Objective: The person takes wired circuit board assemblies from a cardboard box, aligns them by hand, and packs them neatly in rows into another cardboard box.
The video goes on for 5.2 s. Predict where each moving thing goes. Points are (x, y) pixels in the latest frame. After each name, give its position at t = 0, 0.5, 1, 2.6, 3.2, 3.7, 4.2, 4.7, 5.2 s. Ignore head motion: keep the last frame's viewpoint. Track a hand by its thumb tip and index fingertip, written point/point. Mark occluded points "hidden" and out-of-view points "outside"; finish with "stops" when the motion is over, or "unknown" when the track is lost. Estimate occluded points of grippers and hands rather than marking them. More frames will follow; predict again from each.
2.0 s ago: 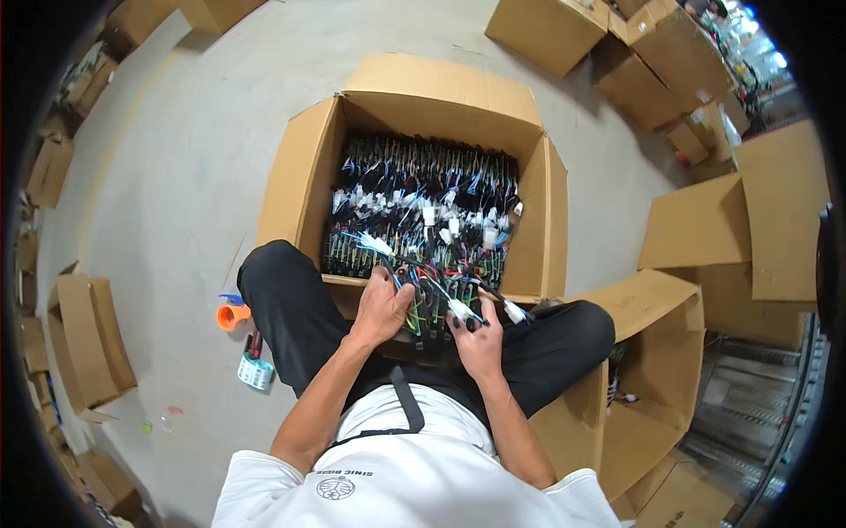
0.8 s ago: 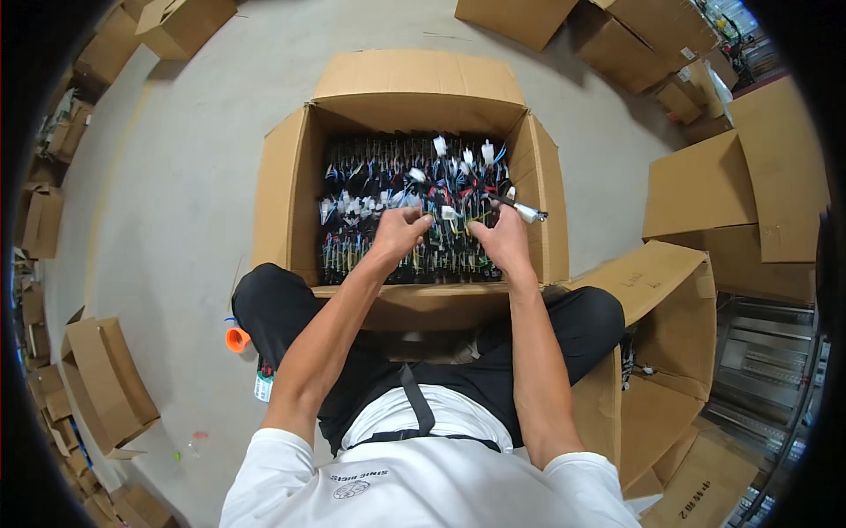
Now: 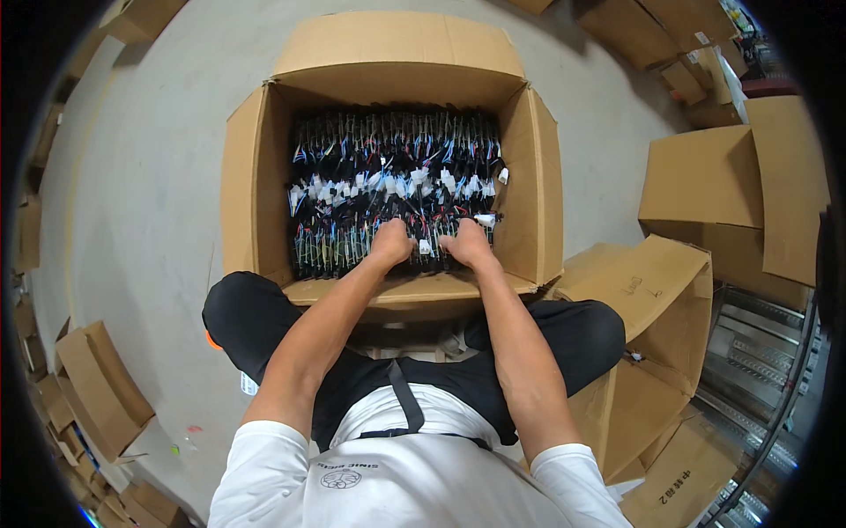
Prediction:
left hand: (417, 245)/(403, 241) (436, 213)/(426, 235) (440, 233)/(430, 222) (433, 221)/(437, 200) (399, 257)/(395, 249) (400, 250)/(377, 268) (393, 253)/(372, 271) stops
right hand: (444, 241)/(459, 231) (448, 241)/(464, 234) (446, 241)/(458, 235) (430, 239)/(434, 230) (395, 208)/(394, 204) (678, 328)/(675, 329) (577, 374)/(604, 354) (578, 365)/(600, 350) (581, 367)/(587, 362)

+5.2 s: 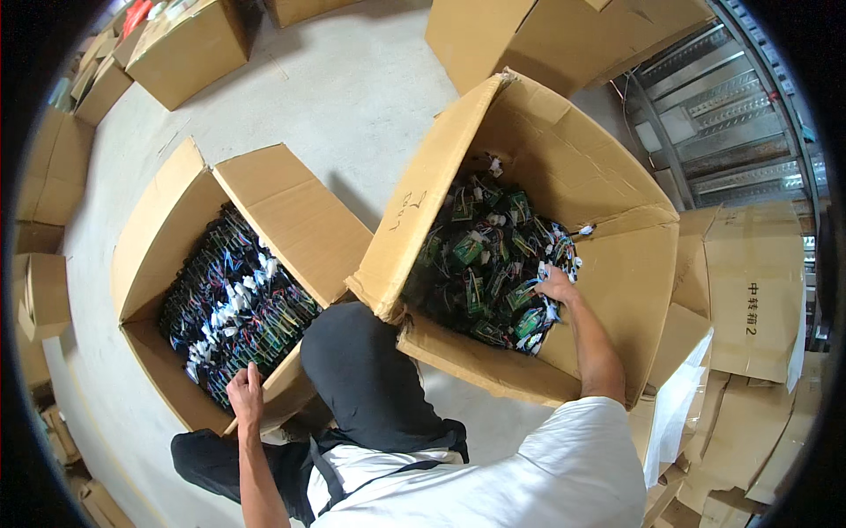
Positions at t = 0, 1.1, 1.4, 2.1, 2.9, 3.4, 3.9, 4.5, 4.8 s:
bundle of wired circuit boards: (531, 293) (417, 396) (254, 435) (241, 408) (241, 421) (236, 416) (252, 412) (258, 413) (261, 413)
handful of green wired circuit boards: hidden hidden hidden hidden hidden hidden hidden (561, 330) (562, 291)
left hand: (254, 360)/(261, 378) (220, 323)/(284, 317) (201, 387)/(257, 364) (214, 397)/(220, 376) (200, 413)/(238, 386) (201, 406)/(230, 389) (215, 402)/(246, 385) (221, 402)/(253, 384) (217, 398)/(258, 377)
right hand: (541, 290)/(546, 279) (534, 415)/(532, 375) (257, 405)/(220, 384) (247, 407)/(235, 372) (259, 468)/(243, 395) (549, 274)/(561, 276) (535, 307)/(551, 303) (577, 301)/(578, 302) (603, 248)/(607, 243)

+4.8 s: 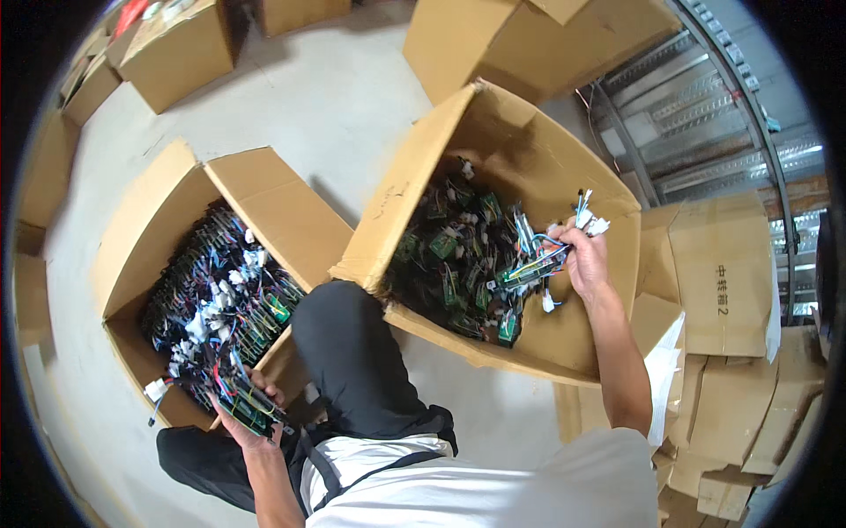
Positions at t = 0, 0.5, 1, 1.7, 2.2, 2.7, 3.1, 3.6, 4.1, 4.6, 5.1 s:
bundle of wired circuit boards: (249, 404) (241, 396) (260, 428) (231, 424) (227, 442) (214, 423) (229, 426) (226, 439) (245, 408) (229, 429) (244, 407)
handful of green wired circuit boards: (529, 275) (349, 412) (206, 476) hidden hidden hidden hidden hidden hidden hidden hidden
green wired circuit board: hidden hidden hidden hidden hidden hidden hidden (484, 270) (307, 380) (239, 411) hidden
left hand: (204, 390)/(244, 368) (194, 362)/(242, 365) (205, 401)/(244, 370) (188, 411)/(202, 373) (199, 425)/(215, 403) (187, 423)/(196, 383) (198, 422)/(208, 383) (200, 436)/(206, 400) (212, 390)/(231, 365) (197, 427)/(199, 401) (202, 410)/(222, 384)
right hand: (563, 234)/(567, 229) (366, 395)/(347, 394) (175, 465)/(182, 458) (158, 346)/(164, 346) (294, 188)/(291, 174) (472, 278)/(480, 279) (436, 298)/(457, 278) (495, 267)/(486, 258) (328, 390)/(291, 341) (248, 414)/(223, 390) (253, 407)/(245, 372)

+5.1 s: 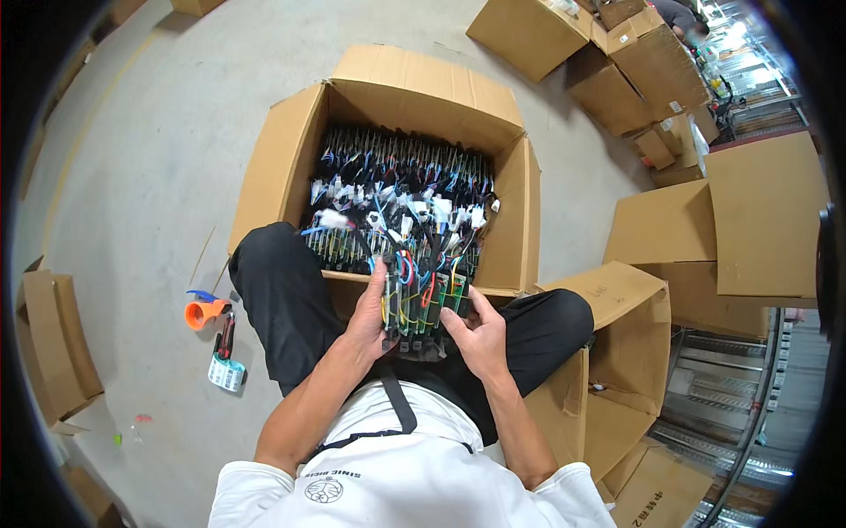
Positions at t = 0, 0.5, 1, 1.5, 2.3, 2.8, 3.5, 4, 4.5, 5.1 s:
bundle of wired circuit boards: (423, 301) (416, 298) (398, 301) (401, 300) (409, 304) (420, 298) (426, 299) (524, 278) (608, 283) (508, 236)
left hand: (375, 258)/(418, 265) (382, 251)/(392, 281) (355, 267)/(359, 283) (365, 291)/(368, 285) (383, 291)/(391, 286) (396, 296)/(408, 290) (415, 313)/(418, 296) (493, 242)/(494, 233) (476, 280)/(477, 274) (442, 267)/(446, 264)
right hand: (445, 312)/(456, 283) (431, 309)/(439, 291) (419, 315)/(438, 290) (422, 311)/(435, 287) (427, 312)/(440, 286) (399, 325)/(460, 284) (403, 329)/(461, 281) (522, 300)/(525, 276) (631, 314)/(606, 276) (517, 236)/(513, 227)

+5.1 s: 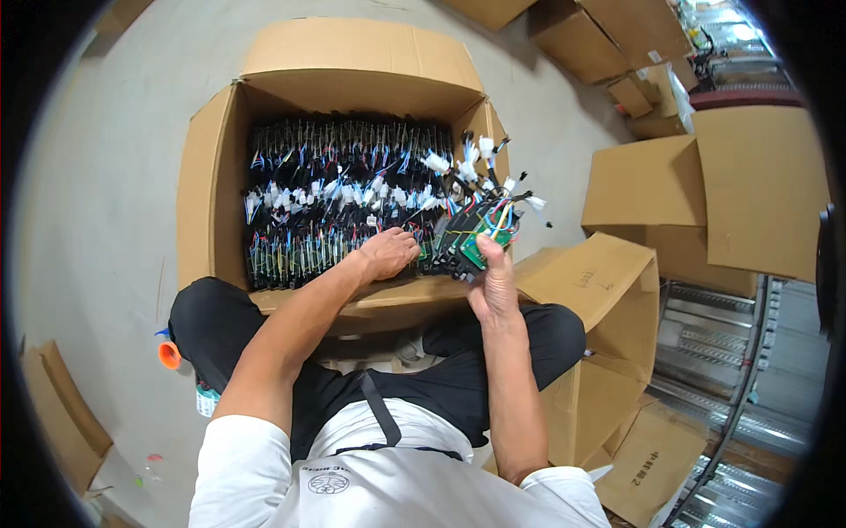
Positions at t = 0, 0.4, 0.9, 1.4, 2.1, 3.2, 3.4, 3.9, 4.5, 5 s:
bundle of wired circuit boards: (473, 235) (455, 227) (434, 236) (429, 245) (425, 252) (435, 252) stops
left hand: (406, 260)/(409, 255) (409, 258)/(411, 254) (403, 260)/(407, 256) (403, 259)/(406, 256) (400, 253)/(406, 250) (435, 242)/(439, 225) (428, 246)/(430, 236) (433, 240)/(435, 225) (426, 241)/(433, 222) (419, 236)/(434, 219)
right hand: (484, 236)/(478, 221) (438, 232)/(468, 215) (423, 251)/(470, 223) (421, 266)/(453, 232) (421, 232)/(423, 234) (446, 244)/(453, 241) (449, 248)/(452, 245) (453, 234)/(453, 236) (447, 236)/(453, 229) (442, 246)/(452, 230)

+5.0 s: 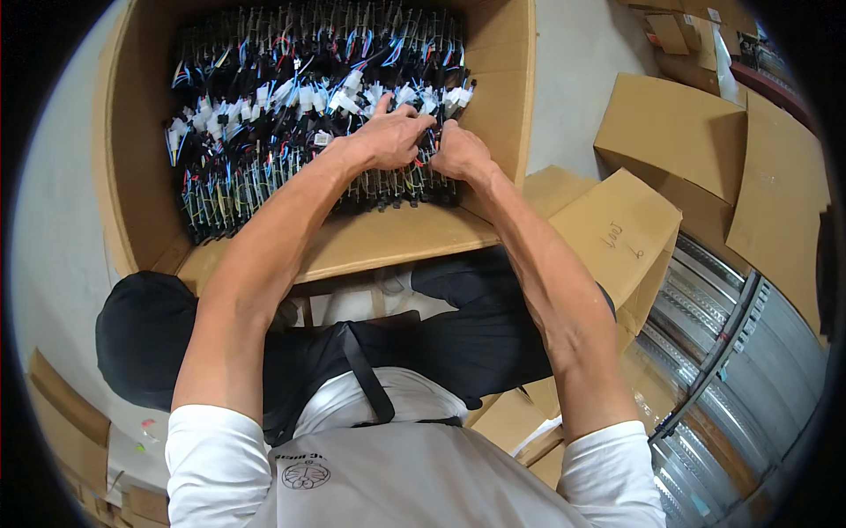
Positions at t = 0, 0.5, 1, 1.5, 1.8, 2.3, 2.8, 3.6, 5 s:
left hand: (407, 146)/(428, 124) (431, 154)/(437, 136) (426, 193)/(439, 183) (441, 180)/(453, 142) (438, 201)/(455, 159) (385, 202)/(408, 153) (359, 137)/(359, 88) (370, 236)/(377, 216) (381, 240)/(383, 217)
right hand: (436, 158)/(450, 137) (464, 127)/(461, 113) (462, 118)/(471, 103) (458, 111)/(468, 104) (459, 114)/(470, 112) (463, 112)/(473, 111) (456, 111)/(469, 114) (666, 257)/(655, 236) (524, 241)/(534, 229)

